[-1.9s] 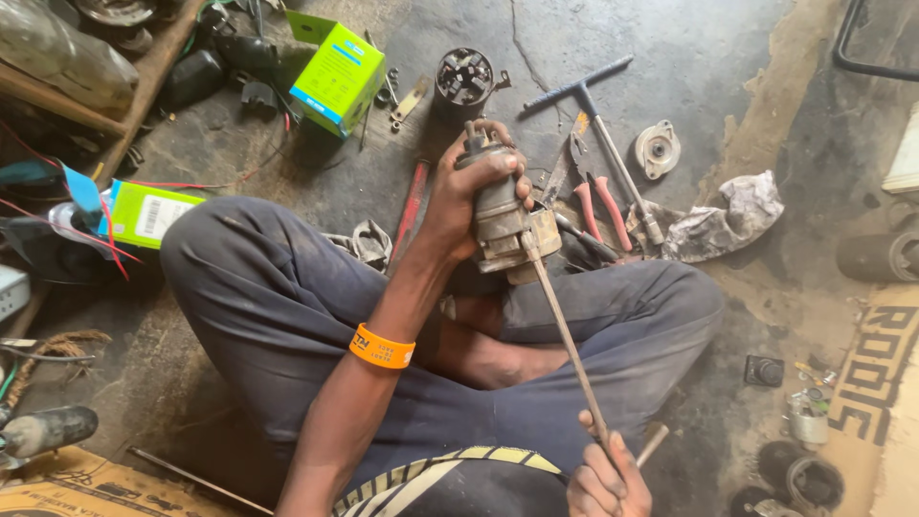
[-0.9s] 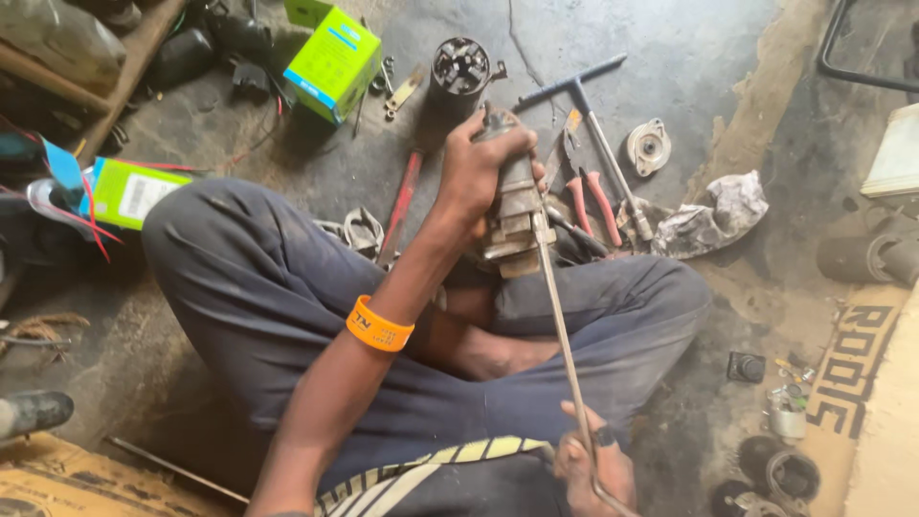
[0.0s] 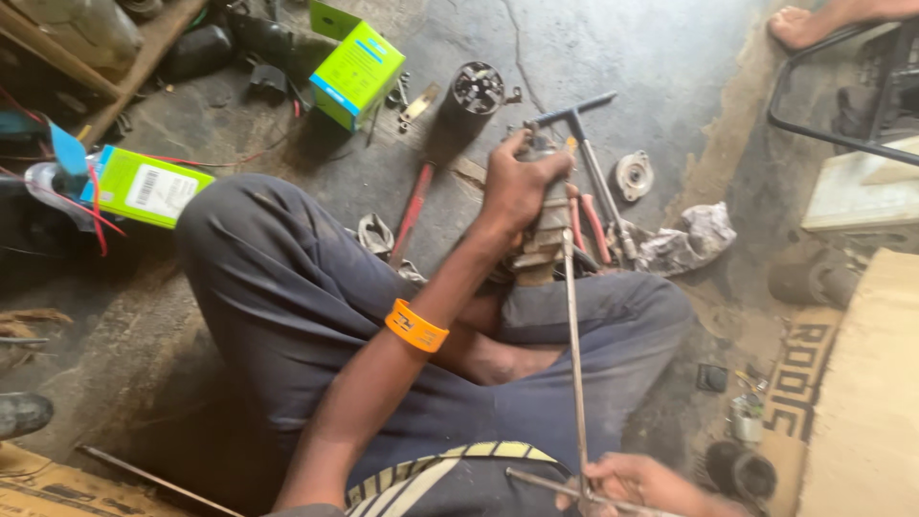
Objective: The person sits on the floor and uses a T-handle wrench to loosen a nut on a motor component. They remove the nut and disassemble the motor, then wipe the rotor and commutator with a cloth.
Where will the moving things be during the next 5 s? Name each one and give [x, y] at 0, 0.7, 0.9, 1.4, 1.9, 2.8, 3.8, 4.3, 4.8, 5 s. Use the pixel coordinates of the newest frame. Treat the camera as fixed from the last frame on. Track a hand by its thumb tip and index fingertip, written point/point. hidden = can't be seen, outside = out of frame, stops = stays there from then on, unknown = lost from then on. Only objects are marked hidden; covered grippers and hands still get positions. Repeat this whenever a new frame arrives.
silver T-handle socket wrench: [576, 366] [590, 375] [594, 361] [586, 358] [587, 368] [635, 346] [634, 353] [614, 371] [483, 458] [491, 447]
cylindrical metal solenoid: [546, 172] [541, 178] [543, 176] [545, 173] [540, 177] [530, 192] stops
left hand: [568, 155]/[561, 149] [566, 163]/[557, 158] [565, 159]/[557, 154] [567, 160]/[556, 154] [562, 162]/[553, 156] [554, 171]/[538, 165] stops
right hand: [592, 474]/[566, 503] [614, 497]/[583, 477] [642, 490]/[608, 468] [622, 443]/[597, 427] [600, 420]/[586, 414] [639, 380]/[649, 378] [641, 364]/[637, 363] [629, 408]/[637, 404] [512, 443]/[526, 428] [589, 308]/[591, 288]

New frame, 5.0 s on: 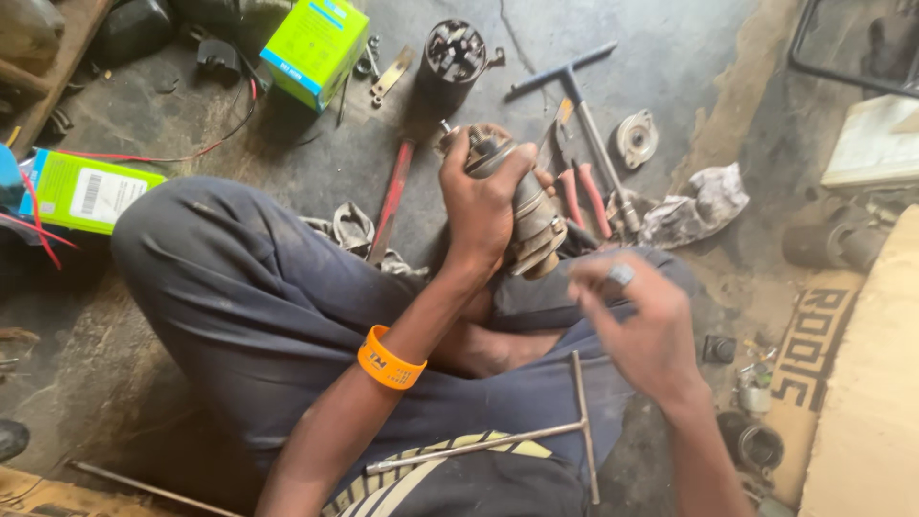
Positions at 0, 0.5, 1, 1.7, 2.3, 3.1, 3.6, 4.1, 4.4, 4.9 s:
silver T-handle socket wrench: [481, 447] [481, 447] [481, 447] [481, 447] [481, 447] [486, 483] [595, 332] [569, 339] [553, 346] [570, 357]
starter motor housing with copper rotor: [530, 241] [529, 239] [524, 233] [515, 219] [517, 228] [521, 232] [529, 228] [525, 226] [524, 227] [525, 237]
cylindrical metal solenoid: [504, 171] [504, 167] [496, 163] [511, 158] [512, 165] [489, 164] [503, 155] [509, 149] [500, 150] [541, 160]
left hand: [530, 144]/[509, 140] [527, 140]/[509, 135] [518, 138]/[498, 132] [539, 135]/[521, 133] [539, 141]/[519, 138] [515, 136]/[499, 134] [528, 127]/[510, 126] [545, 139]/[520, 125] [531, 137]/[509, 124] [568, 145]/[542, 129]
right hand: [574, 297]/[575, 275] [560, 232]/[563, 206] [559, 243]/[568, 228] [525, 152]/[507, 113] [635, 265]/[646, 259] [578, 453]/[566, 450] [667, 400]/[639, 389] [613, 417]/[586, 413] [597, 430]/[568, 425] [574, 444]/[587, 408]

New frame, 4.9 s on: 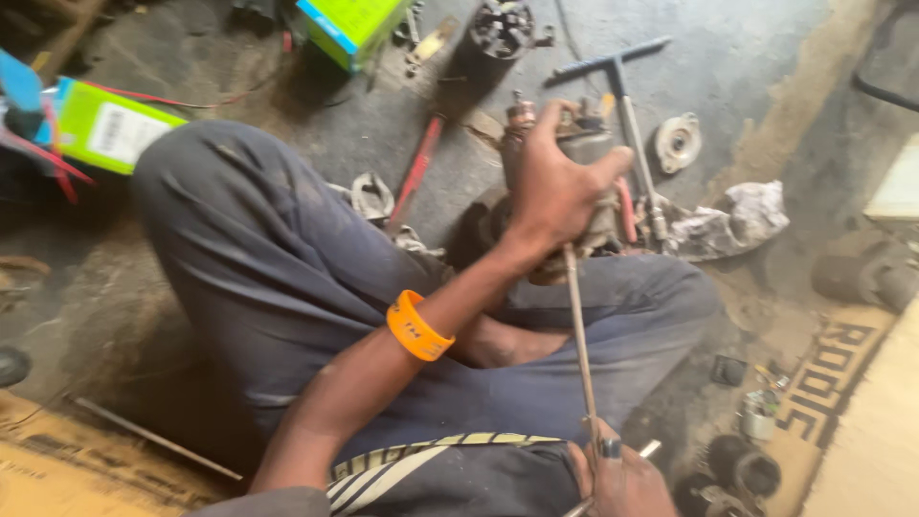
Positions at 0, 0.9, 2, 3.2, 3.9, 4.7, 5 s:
silver T-handle socket wrench: [584, 366] hidden [603, 351] [627, 346] [616, 353] [631, 354] [641, 348]
cylindrical metal solenoid: [586, 158] [574, 154] [567, 150] [543, 155] [539, 160] stops
left hand: [618, 146]/[591, 126] [608, 138]/[578, 121] [600, 133]/[573, 121] [570, 129]/[547, 120] [570, 134]/[544, 127] [558, 131]/[531, 126] [565, 134]/[541, 132]

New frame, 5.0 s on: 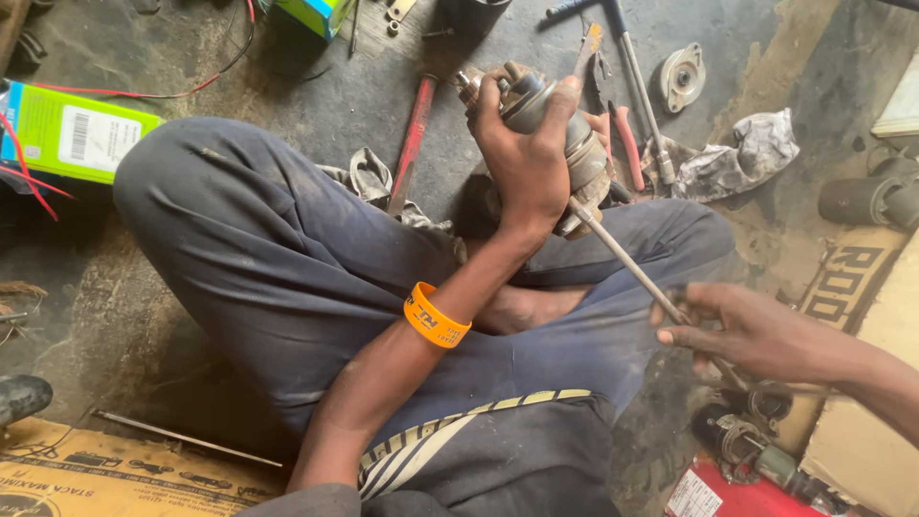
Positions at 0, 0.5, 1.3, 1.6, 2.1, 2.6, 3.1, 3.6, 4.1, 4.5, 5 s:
silver T-handle socket wrench: [658, 294] [657, 298] [672, 289] [635, 344] [499, 367] [487, 346] stops
cylindrical metal solenoid: [541, 116] [541, 114] [545, 112] [546, 114] [544, 110] [536, 111] [546, 111] [550, 105] stops
small steel bolt: hidden hidden hidden hidden hidden hidden hidden [579, 195] [617, 218] hidden hidden
left hand: [571, 82]/[544, 82] [571, 81]/[545, 81] [574, 77]/[545, 77] [575, 79]/[539, 87] [575, 70]/[547, 79] [563, 77]/[536, 76] [569, 74]/[541, 76] [579, 72]/[551, 76] [580, 77]/[551, 79] [585, 72]/[560, 71] [590, 71]/[559, 70]
right hand: [669, 338]/[688, 337] [679, 345]/[698, 344] [659, 322]/[679, 315] [654, 368]/[666, 357] [515, 370]/[532, 365] [575, 215]/[593, 185] [569, 200]/[582, 190] [578, 203]/[591, 195] [628, 228]/[636, 222] [592, 59]/[587, 45] [561, 33]/[559, 13]

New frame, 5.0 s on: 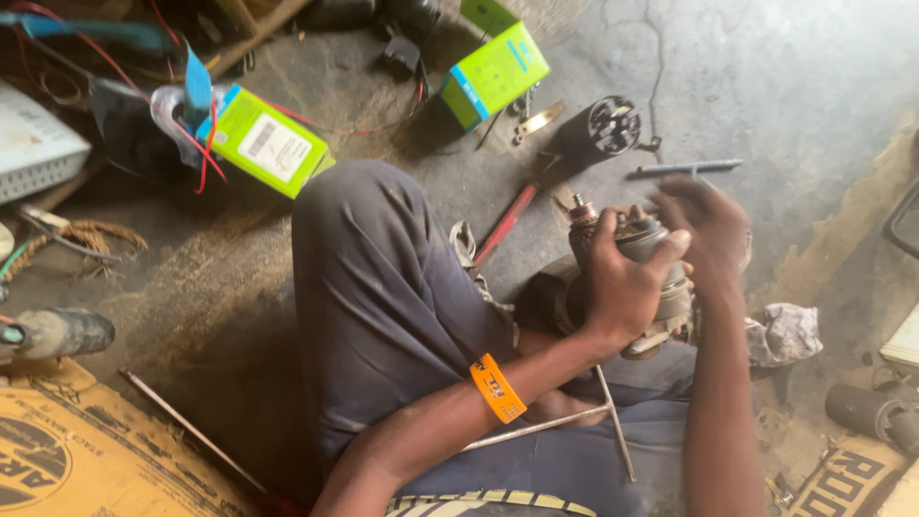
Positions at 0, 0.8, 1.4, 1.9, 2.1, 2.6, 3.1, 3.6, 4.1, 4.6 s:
starter motor housing with copper rotor: [638, 314] [614, 305] [615, 293] [641, 300] [644, 311] [682, 293] [677, 294] [668, 299] [659, 306] [647, 303]
cylindrical metal solenoid: [645, 248] [647, 247] [669, 255] [734, 322] [736, 336] [790, 325] [757, 317] [753, 322] [752, 331] [748, 331]
left hand: [683, 235]/[654, 224] [639, 193]/[609, 221] [579, 337]/[568, 275] [620, 356]/[673, 268] [622, 370]/[684, 282] [670, 357]/[661, 274] [680, 351]/[623, 274] [668, 355]/[627, 268] [650, 364]/[645, 285] [634, 358]/[646, 279]
right hand: [657, 196]/[657, 181] [617, 256]/[670, 222] [634, 264]/[684, 233] [693, 313]/[730, 297] [696, 323]/[734, 310] [765, 321]/[779, 293] [759, 316]/[741, 288] [750, 321]/[734, 286] [748, 332]/[749, 293] [730, 334]/[749, 303]

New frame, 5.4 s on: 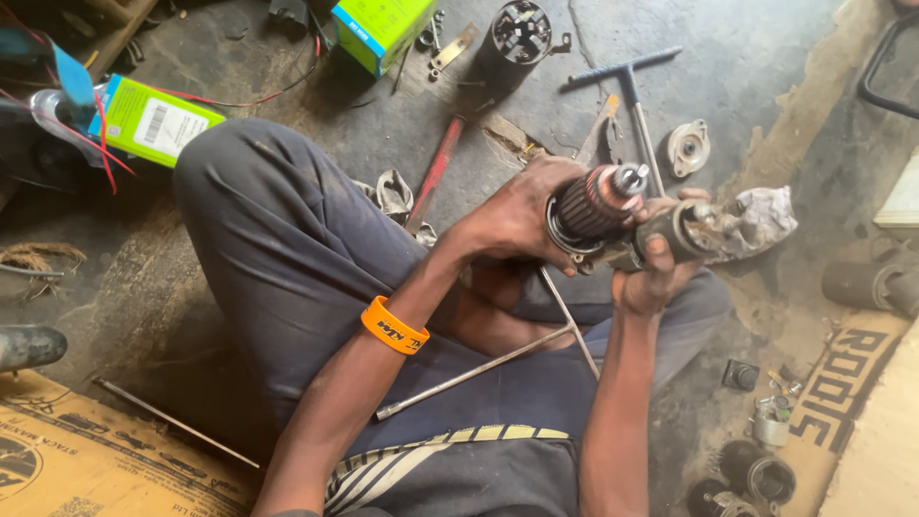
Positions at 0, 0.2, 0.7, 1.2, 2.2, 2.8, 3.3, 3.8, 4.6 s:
starter motor housing with copper rotor: [580, 218] [575, 231] [578, 236] [582, 240] [569, 245] stops
cylindrical metal solenoid: [681, 233] [669, 242] [678, 257] [765, 251] [720, 125] [685, 120] stops
left hand: [568, 273]/[598, 176] [560, 274]/[597, 186] [556, 277]/[597, 189] [554, 277]/[596, 195] [547, 280]/[593, 200] stops
right hand: [650, 239]/[687, 192] [635, 254]/[671, 203] [640, 271]/[678, 221] [813, 280]/[752, 237] [671, 105]/[728, 89] [681, 107]/[722, 88] [615, 281]/[640, 245] [686, 150]/[692, 142] [627, 302]/[655, 255]

